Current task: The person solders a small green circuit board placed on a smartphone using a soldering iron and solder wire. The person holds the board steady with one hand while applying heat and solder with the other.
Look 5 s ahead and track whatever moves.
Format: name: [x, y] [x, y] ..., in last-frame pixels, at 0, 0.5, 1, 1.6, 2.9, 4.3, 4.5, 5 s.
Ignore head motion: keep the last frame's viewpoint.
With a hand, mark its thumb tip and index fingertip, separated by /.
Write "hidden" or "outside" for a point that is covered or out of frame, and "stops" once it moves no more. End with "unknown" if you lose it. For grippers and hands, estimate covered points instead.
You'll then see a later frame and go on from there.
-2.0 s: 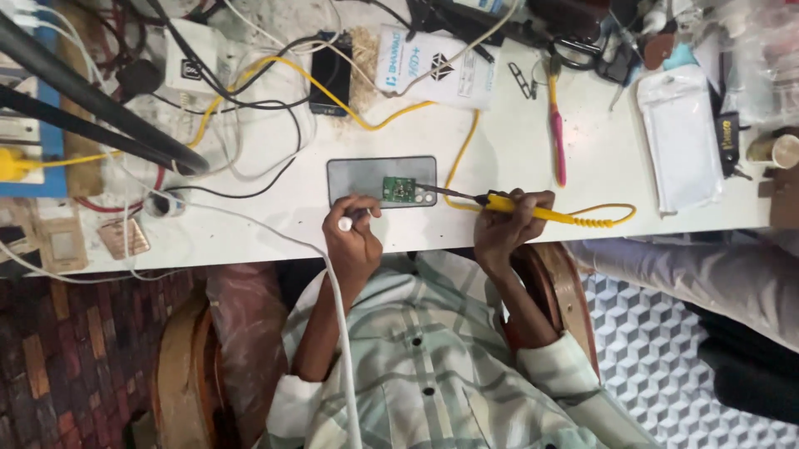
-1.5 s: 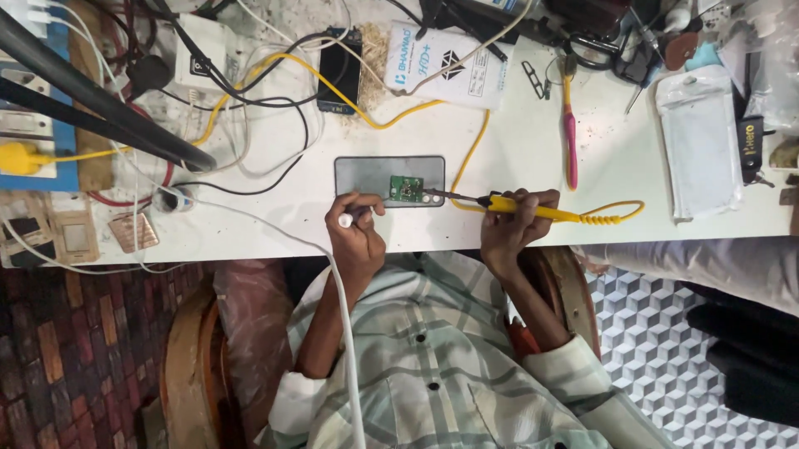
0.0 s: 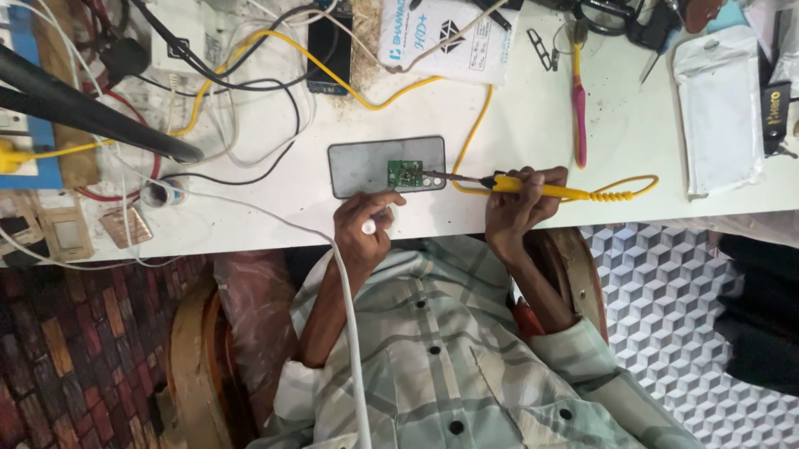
slim pen-like tool with white cap: [372, 224] [369, 224] [368, 224] [367, 223] [357, 215] [363, 214] stops
left hand: [379, 209]/[390, 199] [379, 209]/[380, 208] [377, 209]/[375, 207] [376, 207]/[370, 203] [371, 203]/[363, 192] [373, 200]/[365, 196] stops
right hand: [539, 172]/[529, 182] [516, 184]/[528, 182] [539, 181]/[529, 186] [544, 183]/[533, 184] [535, 180]/[527, 183] [539, 179]/[529, 185] [537, 179]/[526, 184] [533, 176]/[528, 185]

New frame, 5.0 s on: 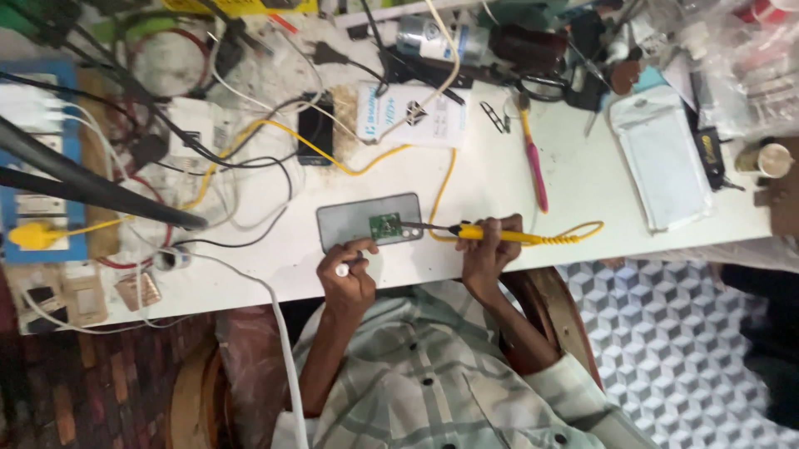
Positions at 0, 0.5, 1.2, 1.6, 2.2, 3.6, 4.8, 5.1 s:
yellow soldering iron: [491, 234] [491, 237] [493, 237] [492, 233] [494, 234] [491, 233] [739, 228] [614, 250]
left hand: [356, 255]/[348, 255] [360, 254]/[351, 251] [357, 255]/[347, 244] [358, 255]/[357, 247] [357, 251]/[353, 243] [356, 251]/[355, 244] [354, 250]/[344, 236] [360, 255]/[352, 240]
right hand: [495, 222]/[493, 230] [496, 225]/[492, 233] [502, 227]/[493, 231] [503, 224]/[493, 229] [502, 224]/[493, 229] [503, 222]/[495, 229] [763, 227]/[787, 208] [598, 252]/[610, 233]

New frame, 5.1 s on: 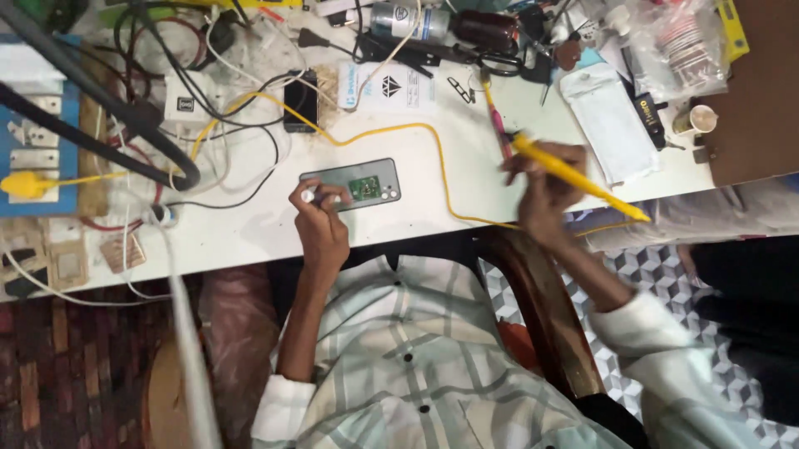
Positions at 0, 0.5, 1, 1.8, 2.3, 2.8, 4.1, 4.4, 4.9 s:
yellow soldering iron: [549, 163] [468, 165] [474, 153] [454, 159] [454, 156] [453, 169] [471, 185] [477, 193] [470, 174]
slim pen-like tool with white cap: [312, 195] [328, 203] [299, 197] [311, 193] [314, 191] [312, 203] [319, 202] [327, 212] [320, 205]
left hand: [324, 196]/[316, 181] [339, 206]/[332, 189] [314, 194]/[306, 184] [320, 192]/[314, 175] [321, 187]/[316, 171] [325, 192]/[326, 185] [345, 217]/[357, 195] [338, 213]/[332, 201] [335, 205]/[324, 194]
right hand: [535, 165]/[545, 152] [467, 155]/[454, 153] [487, 142]/[466, 152] [460, 145]/[446, 159] [460, 140]/[446, 156] [455, 155]/[445, 170] [470, 168]/[460, 186] [480, 180]/[469, 191] [474, 159]/[464, 175]

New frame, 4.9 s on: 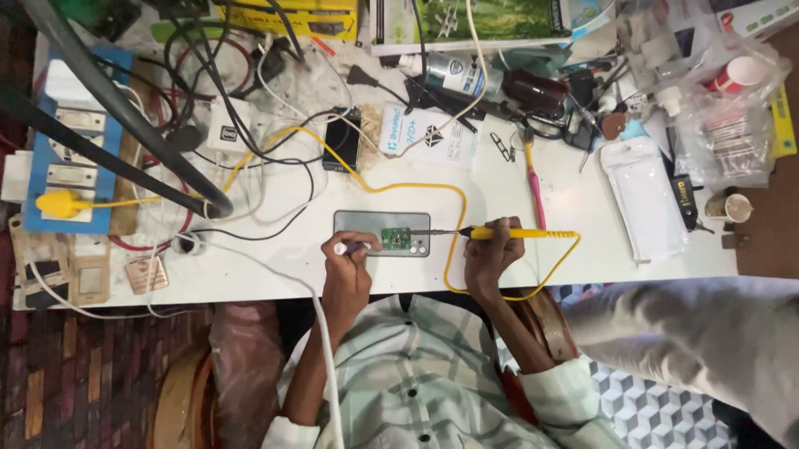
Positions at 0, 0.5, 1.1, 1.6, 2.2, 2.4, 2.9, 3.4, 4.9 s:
yellow soldering iron: [498, 233] [499, 232] [497, 238] [488, 257] [470, 242] [462, 250] [475, 230] [477, 256] [462, 254]
slim pen-like tool with white cap: [347, 247] [348, 247] [345, 248] [347, 256] [361, 255] [354, 250] [348, 239] [350, 250] [349, 251]
left hand: [361, 248]/[353, 237] [360, 248]/[352, 239] [358, 246]/[350, 238] [359, 254]/[353, 246] [366, 257]/[379, 249] [365, 245]/[366, 242] [358, 245]/[350, 234] [365, 246]/[356, 239] [360, 248]/[364, 243]
right hand: [505, 220]/[491, 232] [505, 219]/[491, 233] [500, 223]/[487, 236] [487, 240]/[478, 254] [450, 233]/[451, 225] [444, 238]/[441, 233] [464, 223]/[464, 214] [457, 239]/[457, 236] [452, 241]/[452, 229]

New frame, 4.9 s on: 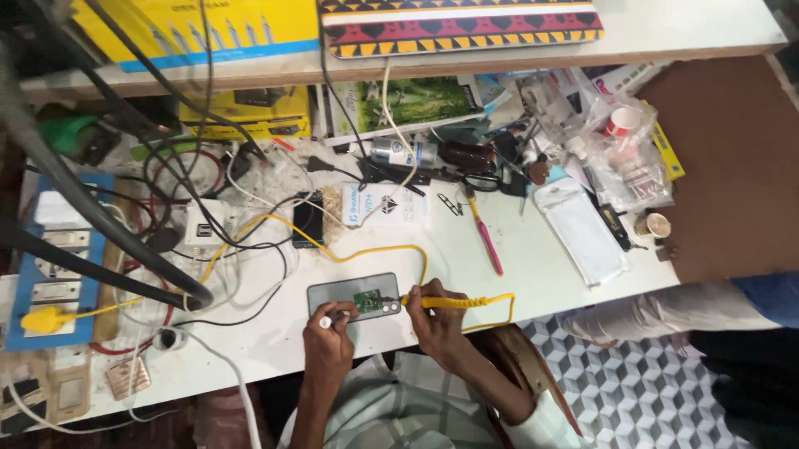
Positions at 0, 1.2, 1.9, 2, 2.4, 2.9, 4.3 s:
yellow soldering iron: [433, 302] [436, 302] [437, 313] [437, 310] [444, 314] [449, 309] [470, 304]
right hand: [423, 292]/[420, 280] [414, 298]/[407, 281] [418, 308]/[414, 292] [418, 306]/[414, 291] [413, 309]/[407, 295] [430, 292]/[436, 299] [473, 292]/[470, 298]

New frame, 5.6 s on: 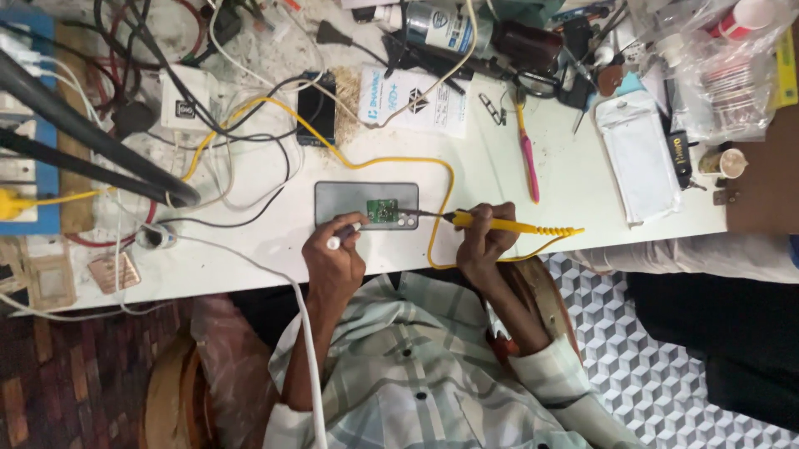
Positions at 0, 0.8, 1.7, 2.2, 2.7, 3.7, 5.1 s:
yellow soldering iron: [487, 223] [457, 206] [446, 212] [453, 215] [450, 228] [503, 227] [483, 222]
slim pen-like tool with white cap: [340, 238] [348, 243] [352, 245] [345, 237] [332, 229] [332, 234] [322, 229]
left hand: [348, 232]/[359, 221] [353, 238]/[363, 227] [356, 236]/[362, 232] [348, 234]/[364, 220] [341, 229]/[316, 201] [344, 227]/[322, 209] [336, 227]/[312, 205]
right hand: [486, 209]/[481, 214] [431, 196]/[440, 202] [424, 213]/[417, 191] [430, 213]/[421, 192] [431, 211]/[422, 201] [503, 227]/[502, 215] [475, 213]/[473, 214]

